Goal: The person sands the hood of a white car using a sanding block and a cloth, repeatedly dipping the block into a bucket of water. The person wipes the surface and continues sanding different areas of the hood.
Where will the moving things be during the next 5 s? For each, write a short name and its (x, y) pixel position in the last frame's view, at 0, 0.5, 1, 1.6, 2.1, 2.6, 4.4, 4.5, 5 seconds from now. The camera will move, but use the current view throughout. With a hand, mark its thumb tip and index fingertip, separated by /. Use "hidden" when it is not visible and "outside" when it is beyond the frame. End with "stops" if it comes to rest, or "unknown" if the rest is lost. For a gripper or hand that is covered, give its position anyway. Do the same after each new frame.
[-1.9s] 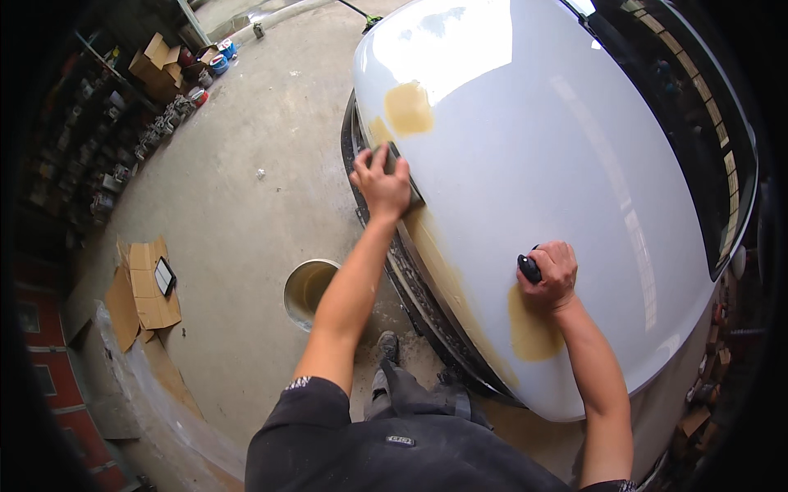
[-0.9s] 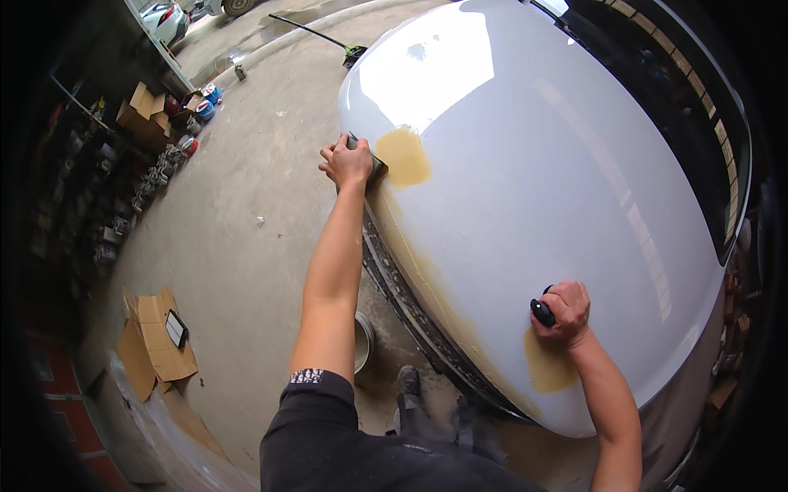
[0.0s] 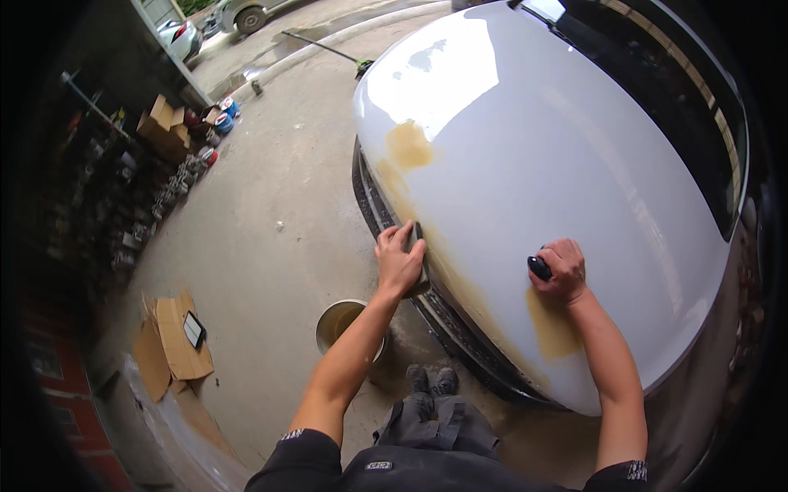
sanding block wrapped in dark sandpaper: (417, 257) (308, 259) (328, 256) (361, 336) (291, 393) (278, 434) (258, 383) (259, 379) (260, 367)
dark grey and yellow cloth: (542, 266) (380, 281) (371, 334) stops
left hand: (416, 246)/(405, 227) (312, 235)/(325, 242) (338, 233)/(349, 242) (367, 332)/(387, 340) (269, 380)/(297, 421) (282, 434)/(308, 441) (271, 400)/(271, 408) (276, 397)/(272, 403) (281, 388)/(288, 400)
right hand: (536, 265)/(542, 261) (374, 305)/(383, 301) (342, 299)/(353, 301) (368, 360)/(378, 336) (305, 419)/(321, 405) (254, 443)/(280, 449) (251, 370)/(258, 399) (253, 364)/(267, 394) (246, 374)/(266, 390)

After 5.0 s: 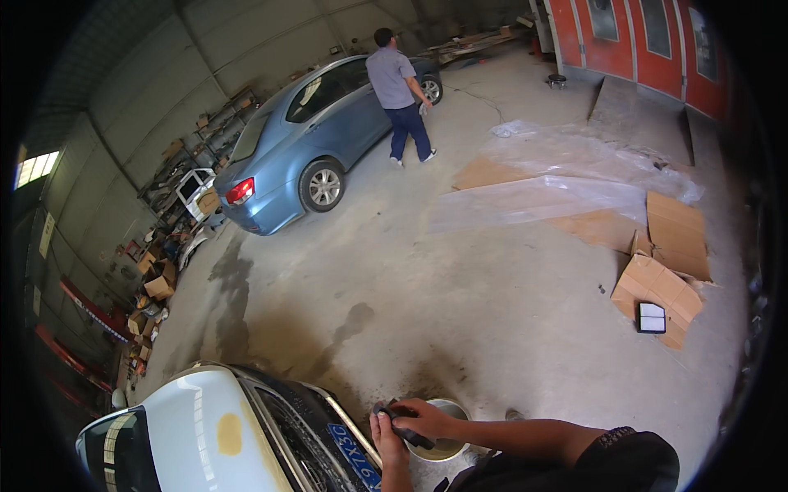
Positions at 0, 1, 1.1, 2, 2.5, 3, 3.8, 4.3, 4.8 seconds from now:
sanding block wrapped in dark sandpaper: (404, 426) (582, 467) outside (568, 417) (533, 443) (543, 435) outside outside outside
dark grey and yellow cloth: (430, 435) (430, 435) (430, 435) (363, 482) outside outside outside stops
left hand: (378, 413)/(380, 402) (447, 454)/(440, 450) (449, 455)/(437, 448) outside/(378, 491) outside outside outside outside outside
right hand: (394, 422)/(389, 409) (575, 461)/(581, 463) (594, 491)/outside (554, 415)/(557, 413) (516, 440)/(523, 438) (526, 435)/(532, 431) outside outside outside

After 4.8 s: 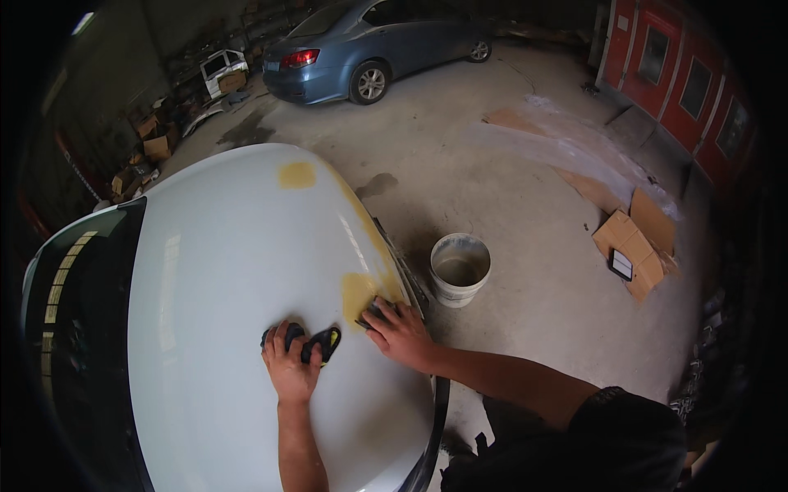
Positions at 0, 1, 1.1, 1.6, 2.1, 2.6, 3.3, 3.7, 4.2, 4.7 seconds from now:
sanding block wrapped in dark sandpaper: (373, 315) (358, 273) (354, 264) (354, 252) (361, 292) (374, 323) (360, 262) (360, 247) (371, 269) (374, 293)
dark grey and yellow cloth: (299, 342) (315, 326) stops
left hand: (320, 344)/(308, 336) (332, 332)/(323, 323) (334, 332)/(323, 323) (333, 329)/(327, 318) (326, 329)/(326, 318) stops
right hand: (366, 320)/(363, 300) (358, 296)/(358, 277) (355, 285)/(356, 266) (358, 278)/(356, 257) (361, 310)/(354, 287) (365, 331)/(354, 307) (362, 288)/(357, 263) (365, 274)/(363, 252) (371, 289)/(367, 266) (373, 308)/(365, 284)

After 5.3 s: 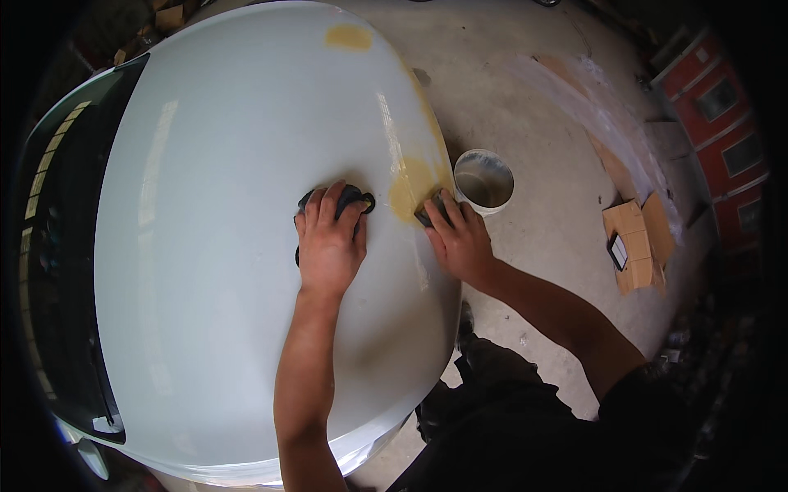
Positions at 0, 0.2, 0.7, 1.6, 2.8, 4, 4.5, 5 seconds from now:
sanding block wrapped in dark sandpaper: (435, 209) (406, 130) (402, 138) (402, 155) (385, 165) (406, 213) (424, 204) (425, 191)
left hand: (356, 220)/(359, 206) (356, 219)/(358, 207) (354, 218)/(357, 204) (356, 215)/(357, 201) (357, 217)/(358, 203) (356, 219)/(360, 211) (357, 217)/(361, 184) (368, 222)/(365, 195)
right hand: (421, 220)/(418, 190) (406, 163)/(409, 140) (401, 169)/(404, 144) (407, 189)/(406, 162) (390, 202)/(389, 175) (396, 225)/(391, 194) (408, 211)/(406, 180) (422, 214)/(422, 190)

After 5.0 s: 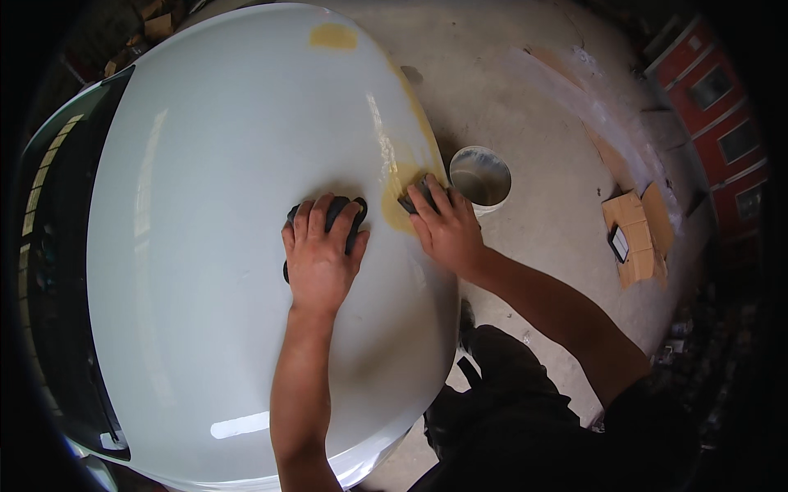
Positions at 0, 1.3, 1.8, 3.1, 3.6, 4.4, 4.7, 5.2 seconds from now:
sanding block wrapped in dark sandpaper: (419, 194) (413, 187) (433, 208) (386, 170) (395, 177) (399, 154) (425, 209) (416, 179)
dark grey and yellow cloth: (326, 219) (331, 227) stops
left hand: (359, 232)/(354, 205) (352, 227)/(356, 215) (356, 226)/(359, 213) (358, 225)/(357, 210) (354, 233)/(359, 226) (353, 223)/(359, 218) stops
right hand: (417, 219)/(416, 195) (411, 203)/(410, 179) (418, 216)/(417, 185) (385, 169)/(392, 144) (385, 173)/(391, 142) (391, 147)/(399, 128) (411, 194)/(414, 166) (407, 175)/(409, 148)

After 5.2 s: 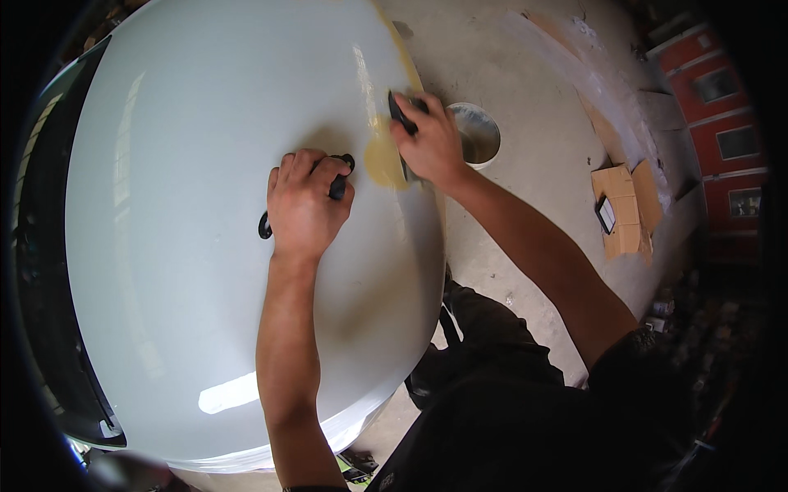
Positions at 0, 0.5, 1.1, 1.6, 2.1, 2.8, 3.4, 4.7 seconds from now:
sanding block wrapped in dark sandpaper: (404, 132) (391, 114) (377, 122) (397, 147) (400, 160) (366, 117) (408, 152) (383, 122)
right hand: (394, 127)/(397, 99) (384, 107)/(392, 83) (374, 118)/(382, 93) (380, 133)/(387, 103) (377, 136)/(385, 107) (362, 115)/(372, 89) (391, 138)/(395, 106) (378, 130)/(371, 100)

